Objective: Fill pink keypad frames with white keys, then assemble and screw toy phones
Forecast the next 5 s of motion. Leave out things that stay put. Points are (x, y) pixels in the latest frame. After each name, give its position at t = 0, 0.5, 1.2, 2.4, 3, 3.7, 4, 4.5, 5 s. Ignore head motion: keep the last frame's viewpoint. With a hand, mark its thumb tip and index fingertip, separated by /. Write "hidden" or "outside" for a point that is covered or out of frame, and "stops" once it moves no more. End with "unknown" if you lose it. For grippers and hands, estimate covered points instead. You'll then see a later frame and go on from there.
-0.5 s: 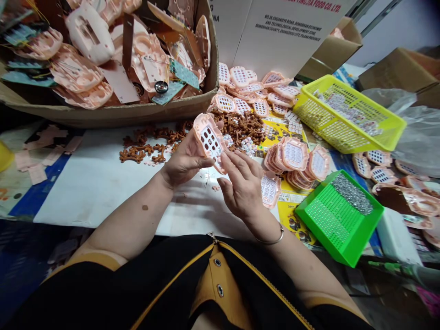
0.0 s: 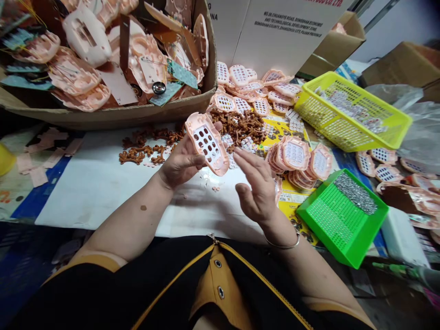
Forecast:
pink keypad frame: (207, 144) (199, 136) (199, 139) (212, 153) (251, 168) (263, 189) stops
pink keypad frame: (221, 100) (221, 100) (221, 100) (221, 100) (221, 100) (221, 100) (218, 105) (237, 136) (179, 111)
white key sheet: hidden hidden (244, 142) (211, 149) (249, 165) (266, 188) stops
small white key piece: (216, 160) (210, 152) (210, 155) hidden hidden hidden hidden hidden hidden
left hand: (208, 159)/(215, 123) (199, 146)/(205, 114) (201, 150)/(208, 122) (208, 161)/(223, 141) (209, 149)/(227, 136) (206, 139)/(216, 133) (205, 139)/(214, 134) (222, 152)/(216, 131) (171, 140)/(171, 85)
right hand: (229, 189)/(222, 157) (246, 167)/(238, 163) (253, 146)/(252, 140) (231, 174)/(211, 167) (254, 195)/(243, 179) (239, 131)/(240, 129) (216, 104)/(222, 109) (241, 151)/(233, 144) (212, 165)/(209, 161)

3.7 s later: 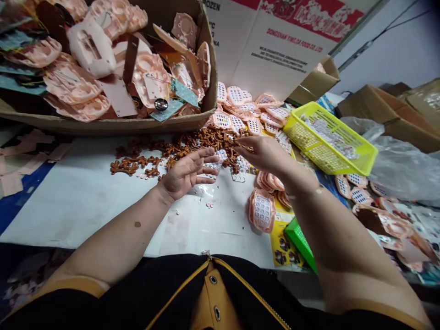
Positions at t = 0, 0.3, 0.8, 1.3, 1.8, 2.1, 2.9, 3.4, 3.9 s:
pink keypad frame: (221, 120) (215, 121) (231, 159) (179, 137) (170, 142) (186, 152) (206, 176) (208, 177) (210, 178)
left hand: (206, 160)/(214, 152) (204, 159)/(212, 152) (220, 173)/(214, 150) (171, 159)/(176, 108) (173, 139)/(182, 124) (179, 144)/(194, 128) (199, 166)/(218, 159) (201, 170)/(219, 161) (203, 170)/(222, 161)
right hand: (235, 150)/(236, 147) (214, 121)/(219, 125) (237, 172)/(229, 164) (208, 183)/(205, 177) (198, 187)/(197, 188) (213, 187)/(210, 188) (209, 219)/(205, 195) (213, 217)/(208, 198) (213, 215)/(209, 193)

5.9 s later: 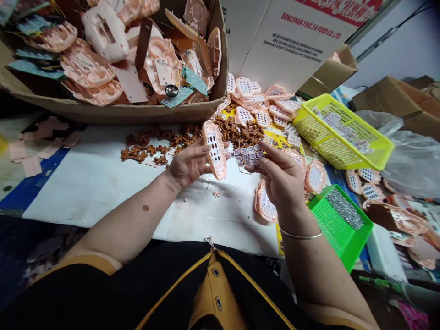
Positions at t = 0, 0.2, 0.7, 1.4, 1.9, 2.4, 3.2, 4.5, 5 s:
pink keypad frame: (214, 150) (220, 157) (222, 158) (225, 163) (234, 160) (274, 200) (263, 201) stops
pink keypad frame: (244, 116) (244, 116) (244, 116) (244, 116) (244, 116) (244, 116) hidden (218, 153) (180, 115)
white key sheet: (248, 155) (243, 154) (223, 156) (225, 159) (229, 156) (271, 196) stops
left hand: (209, 148)/(221, 139) (214, 158)/(226, 147) (217, 163)/(228, 150) (223, 173)/(232, 161) (217, 158)/(234, 158) (218, 150)/(226, 146) (215, 145)/(223, 144) (204, 133)/(235, 144) (147, 99)/(188, 97)
right hand: (256, 160)/(258, 144) (248, 166)/(256, 145) (230, 172)/(226, 166) (225, 178)/(222, 178) (233, 192)/(221, 176) (268, 216)/(267, 204) unknown

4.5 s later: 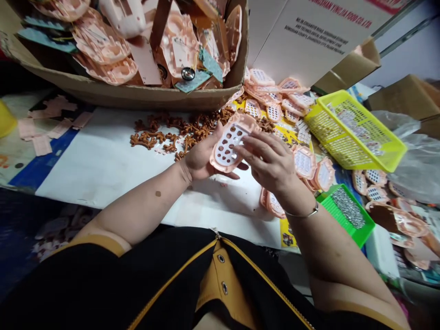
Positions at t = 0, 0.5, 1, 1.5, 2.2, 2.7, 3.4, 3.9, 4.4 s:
pink keypad frame: (232, 143) (196, 100) (197, 105) (229, 140) (228, 140) (217, 126) (230, 140) (228, 139) (225, 136)
small white key piece: hidden hidden (220, 157) (251, 155) (251, 155) (223, 161) (229, 158) (226, 157) (225, 155)
left hand: (218, 121)/(249, 135) (164, 80)/(205, 81) (179, 87)/(206, 87) (221, 128)/(235, 124) (217, 125)/(234, 124) (203, 111)/(219, 105) (219, 130)/(234, 125) (217, 124)/(233, 122) (215, 121)/(232, 124)
right hand: (246, 156)/(230, 150) (212, 159)/(212, 160) (219, 160)/(219, 161) (249, 157)/(247, 156) (254, 156)/(249, 156) (225, 162)/(224, 165) (235, 166)/(227, 160) (220, 189)/(223, 161) (261, 142)/(254, 131)

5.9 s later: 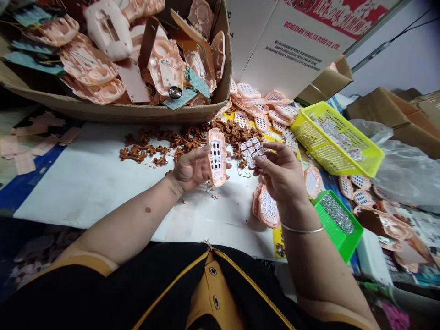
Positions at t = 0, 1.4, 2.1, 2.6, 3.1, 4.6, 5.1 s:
pink keypad frame: (217, 158) (219, 160) (276, 205) (268, 208) stops
pink keypad frame: (241, 120) (241, 120) (241, 120) (241, 120) (241, 120) (214, 136) (198, 124)
white key sheet: (252, 151) (217, 158) (274, 202) (271, 205) stops
left hand: (208, 149)/(222, 146) (208, 150)/(223, 152) (218, 144)/(230, 148) (212, 144)/(225, 145) (208, 143)/(222, 144) (202, 134)/(223, 142) (183, 121)/(207, 120)
right hand: (253, 158)/(259, 150) (218, 189)/(220, 163) (274, 223)/(271, 213) (250, 126)/(252, 131) (243, 118)/(246, 118) (233, 153)/(230, 139) (223, 175)/(220, 174)

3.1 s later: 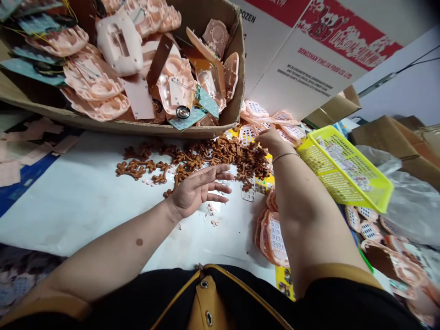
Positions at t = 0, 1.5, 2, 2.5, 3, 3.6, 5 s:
pink keypad frame: (247, 135) (218, 151) (202, 138) (204, 141) (218, 167) (220, 172) (195, 135)
white key sheet: hidden hidden (221, 182) (226, 176) (238, 185) (239, 187) (196, 160)
left hand: (215, 171)/(229, 169) (209, 159)/(231, 169) (190, 145)/(215, 144) (192, 149)/(213, 144) (216, 174)/(229, 170) (221, 178)/(233, 179) (182, 148)/(203, 122)
right hand: (249, 136)/(252, 136) (241, 183)/(238, 165) (226, 198)/(222, 196) (225, 190)/(222, 179) (239, 193)/(247, 186) (240, 185)/(245, 182) (218, 208)/(215, 206)

